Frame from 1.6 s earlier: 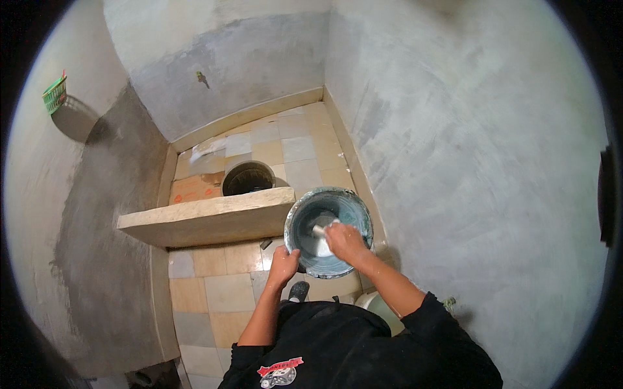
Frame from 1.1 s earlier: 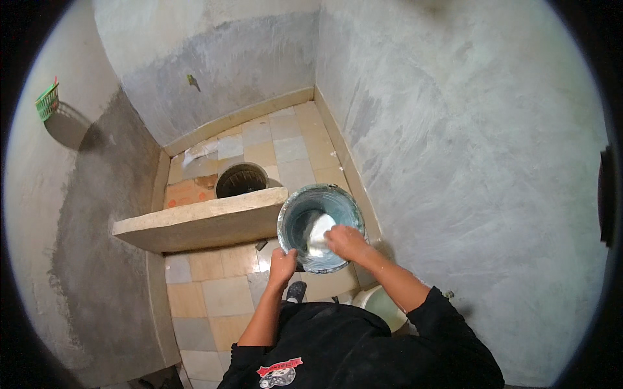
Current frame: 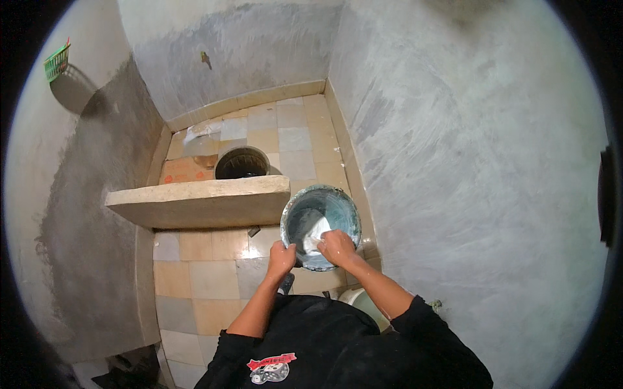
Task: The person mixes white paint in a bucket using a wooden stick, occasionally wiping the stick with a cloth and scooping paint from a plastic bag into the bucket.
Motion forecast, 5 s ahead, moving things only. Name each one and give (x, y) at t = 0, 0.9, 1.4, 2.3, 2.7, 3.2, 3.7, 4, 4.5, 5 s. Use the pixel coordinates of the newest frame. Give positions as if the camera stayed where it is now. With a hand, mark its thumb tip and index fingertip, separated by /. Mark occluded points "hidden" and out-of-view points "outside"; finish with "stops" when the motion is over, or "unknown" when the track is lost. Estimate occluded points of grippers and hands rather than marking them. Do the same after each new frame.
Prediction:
blue paint-stained bucket: (320, 228) (324, 227) (324, 230) (328, 236) (331, 236) (329, 233) stops
wooden paintbrush with red tip: (317, 240) (322, 224) (329, 225) (326, 243) (333, 233) (337, 242) (331, 246) (334, 236) (323, 242) (313, 239)
right hand: (324, 241)/(326, 239) (326, 230)/(330, 229) (334, 229)/(338, 229) (327, 247)/(332, 246) (334, 239)/(340, 239) (340, 248)/(345, 248) (333, 249)/(336, 250) (338, 241)/(342, 240) (325, 247)/(329, 245) (317, 242)/(320, 240)

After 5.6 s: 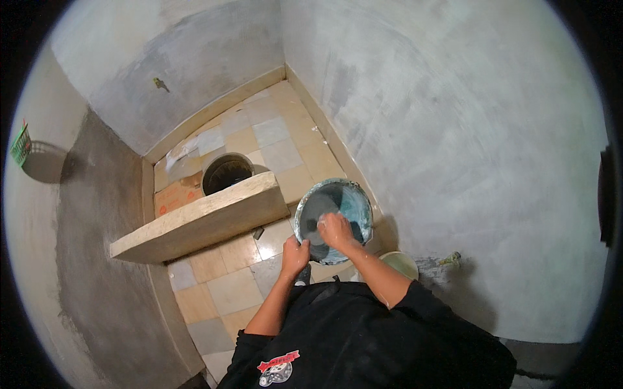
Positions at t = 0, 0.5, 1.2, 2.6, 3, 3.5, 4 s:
wooden paintbrush with red tip: (320, 225) (325, 232) (336, 210) (340, 208) (327, 212) (318, 213) (323, 221)
right hand: (323, 225)/(325, 225) (326, 233)/(329, 233) (336, 215)/(338, 213) (343, 211)/(344, 207) (328, 216)/(329, 212) (321, 216)/(321, 215) (325, 227)/(325, 224)

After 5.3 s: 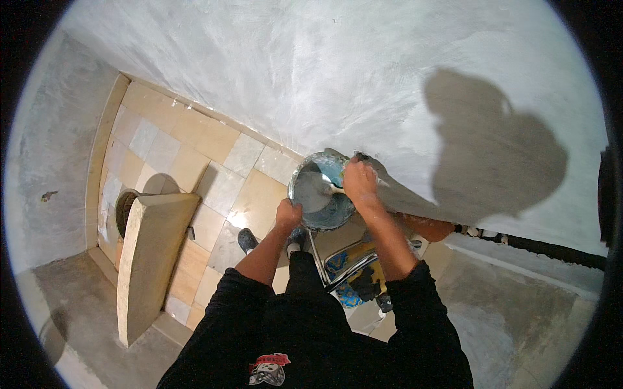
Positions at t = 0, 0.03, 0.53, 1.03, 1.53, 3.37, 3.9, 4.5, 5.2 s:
blue paint-stained bucket: (323, 191) (329, 192) (329, 192) (316, 188) (313, 209) (365, 334) (376, 372) (368, 341) (350, 321)
wooden paintbrush with red tip: (335, 189) (335, 189) (335, 189) (335, 189) (335, 189) (338, 298) (349, 322) (331, 318) (331, 318)
left hand: (303, 204)/(298, 207) (307, 206)/(302, 209) (310, 207)/(303, 210) (293, 208)/(289, 211) (289, 220)/(286, 225) (343, 316)/(340, 309) (366, 360)/(366, 351) (357, 332)/(358, 324) (341, 320)/(340, 317)
right hand: (350, 170)/(359, 166) (352, 173)/(362, 169) (347, 166)/(355, 169) (337, 170)/(338, 166) (349, 189)/(356, 178) (344, 334)/(344, 336) (363, 372)/(365, 371) (384, 373)/(386, 370) (376, 315)/(380, 317)

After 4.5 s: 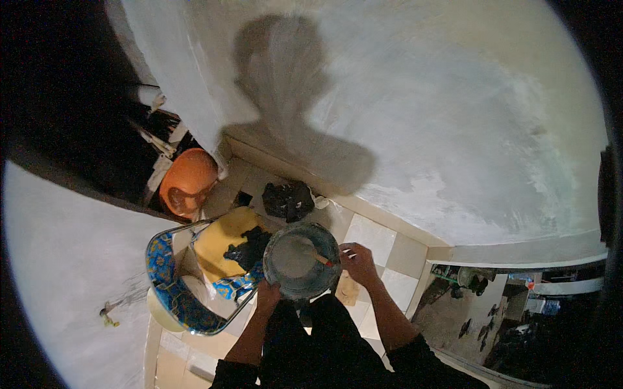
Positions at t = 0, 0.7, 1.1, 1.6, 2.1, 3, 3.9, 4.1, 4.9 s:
blue paint-stained bucket: (302, 261) (306, 249) (296, 251) (301, 251) (306, 247) (308, 279) (277, 387) outside (221, 387)
black plastic bag: (288, 200) (288, 200) (285, 203) (289, 203) (290, 206) (305, 228) (261, 358) (240, 371) (174, 361)
left hand: (278, 286)/(272, 280) (297, 268)/(295, 268) (295, 268)/(291, 268) (297, 271)/(295, 269) (302, 266)/(300, 264) (311, 300)/(311, 300) outside outside outside
right hand: (341, 254)/(341, 248) (307, 208)/(312, 198) (302, 202)/(309, 196) (312, 201)/(314, 198) (316, 212)/(317, 207) (327, 228)/(327, 225) (275, 331)/(275, 326) (251, 344)/(251, 339) (178, 338)/(178, 334)

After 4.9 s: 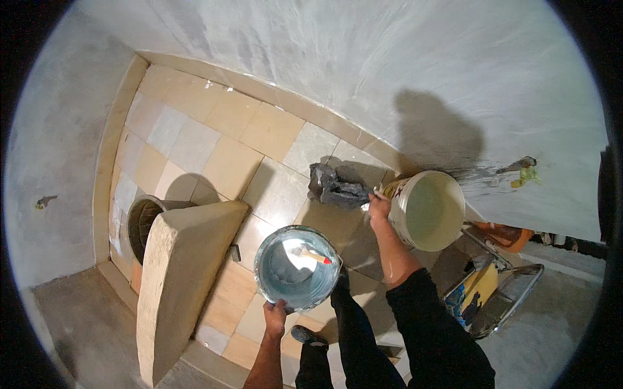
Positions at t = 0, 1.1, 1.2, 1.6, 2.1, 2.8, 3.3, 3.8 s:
blue paint-stained bucket: (297, 267) (327, 267) (327, 260) (313, 219) (316, 215) (308, 221) (305, 221) (315, 220)
black plastic bag: (337, 188) (370, 176) (370, 176) (358, 176) (352, 183) (353, 169) (353, 169) (358, 174)
small white plastic paint bag: hidden hidden hidden hidden hidden (384, 180) (363, 177) (318, 143)
left hand: (282, 302)/(285, 300) (309, 298)/(308, 294) (305, 292)/(305, 288) (297, 247)/(296, 241) (298, 238)/(296, 235) (292, 249)/(291, 248) (290, 251)/(291, 248) (299, 249)/(301, 248)
right hand: (367, 195)/(369, 192) (383, 261)/(379, 262) (384, 242)/(380, 243) (385, 172)/(388, 176) (383, 176)/(386, 180) (389, 184)/(390, 179) (364, 176)/(369, 168) (357, 193)/(361, 188)

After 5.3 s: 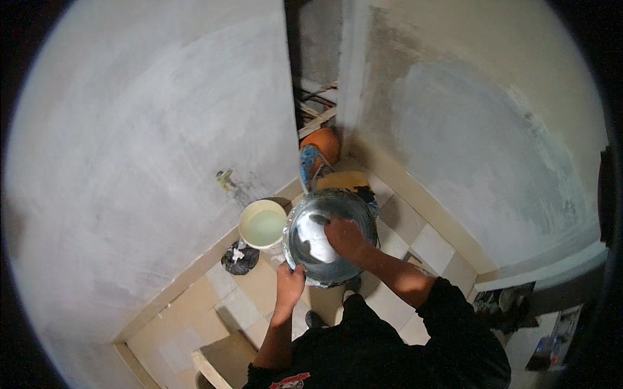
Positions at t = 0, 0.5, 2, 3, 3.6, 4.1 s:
blue paint-stained bucket: (329, 237) (338, 258) (342, 248) (398, 242) (449, 277) (474, 298)
wooden paintbrush with red tip: (325, 222) (356, 234) (346, 254) (399, 246) (448, 272) (469, 304)
left hand: (303, 260)/(305, 263) (303, 275)/(303, 277) (301, 250)/(307, 245) (358, 247)/(359, 238) (419, 268)/(415, 260) (455, 283)/(453, 279)
right hand: (335, 230)/(336, 227) (358, 259)/(360, 256) (340, 269)/(344, 266) (387, 269)/(392, 266) (445, 282)/(446, 285) (469, 315)/(467, 316)

